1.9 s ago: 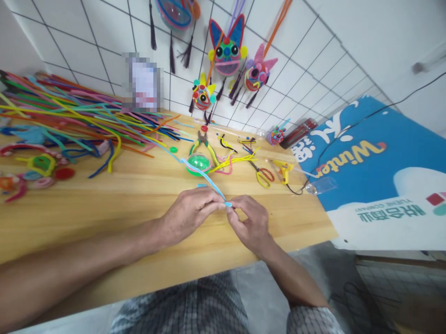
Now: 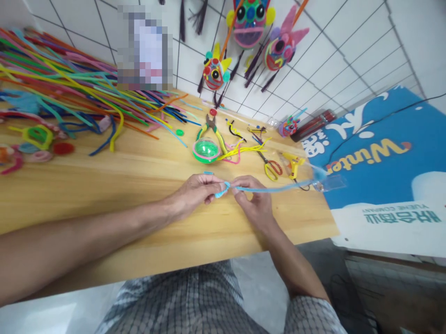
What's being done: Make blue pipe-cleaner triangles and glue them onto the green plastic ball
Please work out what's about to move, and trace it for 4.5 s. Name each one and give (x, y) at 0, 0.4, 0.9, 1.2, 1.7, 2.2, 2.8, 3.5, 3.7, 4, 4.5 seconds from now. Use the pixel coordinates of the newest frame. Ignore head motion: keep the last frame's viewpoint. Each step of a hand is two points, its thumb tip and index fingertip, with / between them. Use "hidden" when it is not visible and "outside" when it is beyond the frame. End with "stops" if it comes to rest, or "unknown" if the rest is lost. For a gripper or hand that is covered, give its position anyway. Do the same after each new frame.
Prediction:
light blue pipe cleaner folded into a triangle: (224, 189) (226, 189) (225, 190) (225, 191) (226, 191) (225, 191) (226, 191) (231, 199) stops
left hand: (232, 188)/(226, 192) (231, 183)/(225, 188) (231, 185)/(223, 191) (231, 184)/(225, 189) (231, 188)/(226, 192) (229, 181)/(224, 190) (233, 189)/(226, 190) (237, 198)/(230, 200) (234, 201)/(229, 206) (232, 203)/(227, 210) (232, 204)/(230, 205)
right hand: (235, 188)/(231, 188) (237, 192)/(234, 190) (235, 193)/(231, 192) (231, 191)/(233, 191) (229, 190)/(231, 193) (230, 190)/(233, 193) (234, 187)/(233, 190) (233, 192)/(233, 195) (237, 201)/(230, 198) (235, 205)/(227, 200) (235, 201)/(231, 194)

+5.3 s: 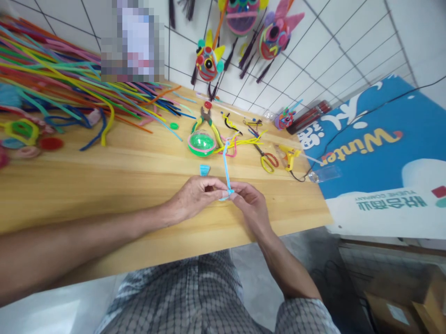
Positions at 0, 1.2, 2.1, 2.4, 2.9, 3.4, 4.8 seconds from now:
left hand: (230, 195)/(227, 197) (227, 195)/(221, 197) (228, 180)/(225, 185) (227, 181)/(222, 184) (227, 183)/(223, 187) (227, 186)/(221, 191) (229, 193)/(226, 197)
right hand: (229, 194)/(228, 186) (227, 187)/(227, 189) (234, 185)/(231, 184) (229, 186)/(229, 183) (226, 188)/(228, 191) (227, 188)/(226, 190) (229, 196)/(227, 192)

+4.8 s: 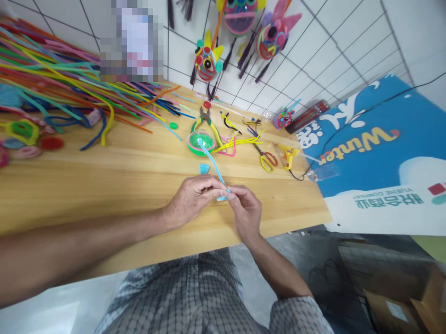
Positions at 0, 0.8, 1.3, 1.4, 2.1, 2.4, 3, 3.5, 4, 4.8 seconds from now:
left hand: (228, 191)/(225, 195) (231, 193)/(227, 191) (227, 193)/(217, 197) (227, 191)/(217, 196) (229, 186)/(226, 190) (230, 189)/(225, 192) (231, 194)/(228, 194) (228, 187)/(223, 190) (226, 187)/(220, 196) (226, 185)/(219, 185)
right hand: (228, 194)/(227, 191) (227, 190)/(227, 189) (219, 183)/(219, 183) (222, 183)/(222, 187) (236, 187)/(234, 186) (231, 184)/(231, 188) (226, 189)/(226, 192) (233, 187)/(232, 188) (228, 190)/(227, 191) (227, 189)/(224, 184)

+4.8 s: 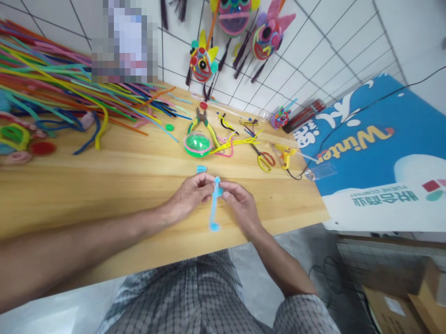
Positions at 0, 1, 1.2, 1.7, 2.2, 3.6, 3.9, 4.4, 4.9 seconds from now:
light blue pipe cleaner folded into a triangle: (218, 189) (217, 186) (217, 185) (216, 184) (218, 187) (217, 184) (215, 182) stops
scissors with red and yellow handles: (263, 159) (264, 171) (266, 181) (239, 197) (233, 192) (257, 171) (261, 164) stops
light blue pipe-cleaner length with curled tip: hidden hidden hidden hidden hidden (196, 219) (196, 219) (251, 155) (251, 158)
left hand: (223, 187)/(216, 187) (224, 185)/(218, 182) (223, 184)/(218, 183) (224, 185)/(218, 180) (223, 186)/(220, 183) (223, 185)/(217, 180) (220, 177)/(214, 179) (217, 174)/(212, 176) (214, 171)/(211, 177)
right hand: (225, 190)/(222, 185) (265, 174)/(270, 168) (266, 185)/(266, 175) (240, 202)/(238, 188) (233, 195)/(231, 181) (256, 175)/(256, 165) (246, 184)/(246, 176) (249, 172)/(250, 173) (214, 178)/(216, 181)

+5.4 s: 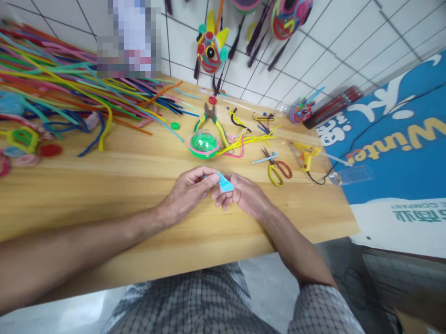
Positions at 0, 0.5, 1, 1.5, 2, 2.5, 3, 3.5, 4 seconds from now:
light blue pipe cleaner folded into a triangle: (225, 184) (224, 185) (220, 184) (220, 187) (223, 186) (220, 187) (220, 184) (215, 186) (219, 175)
left hand: (222, 177)/(221, 180) (221, 175)/(218, 181) (226, 188)/(213, 192) (222, 187)/(215, 192) (221, 189)/(219, 194) (220, 179)/(214, 189) (218, 178)/(211, 189) (222, 184)/(215, 190) (222, 184)/(216, 190)
right hand: (230, 177)/(221, 183) (223, 184)/(223, 183) (223, 183)/(224, 188) (223, 181)/(223, 186) (222, 180)/(222, 182) (219, 189)/(220, 190) (219, 189)/(222, 194) (220, 189)/(224, 196) (223, 181)/(224, 187)

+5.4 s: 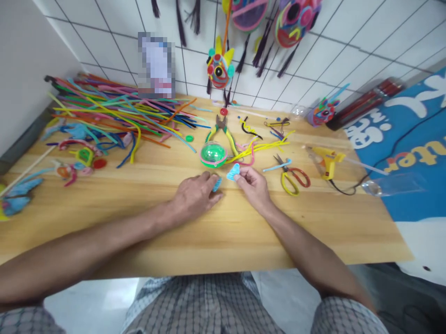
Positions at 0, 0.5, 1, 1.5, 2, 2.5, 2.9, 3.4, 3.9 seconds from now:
light blue pipe cleaner folded into a triangle: (233, 172) (225, 179) (225, 179) (225, 179) (225, 179) (226, 180) (222, 184) (224, 188) (225, 188)
small light blue pipe-cleaner triangle: (217, 185) (219, 190) (224, 184) (221, 180) (221, 183) (217, 191) (213, 198) (213, 198) hidden
left hand: (219, 190)/(217, 185) (222, 184)/(222, 187) (225, 183)/(220, 187) (222, 186)/(217, 190) (222, 185)/(213, 192) (217, 188)/(211, 191) (221, 186)/(215, 196) (222, 185)/(216, 197) (223, 186)/(218, 200)
right hand: (235, 176)/(233, 176) (226, 187)/(224, 182) (227, 184)/(229, 188) (224, 188)/(226, 191) (225, 186)/(226, 188) (232, 183)/(232, 178) (226, 188)/(228, 185) (226, 188)/(227, 190) (226, 190)/(229, 192)

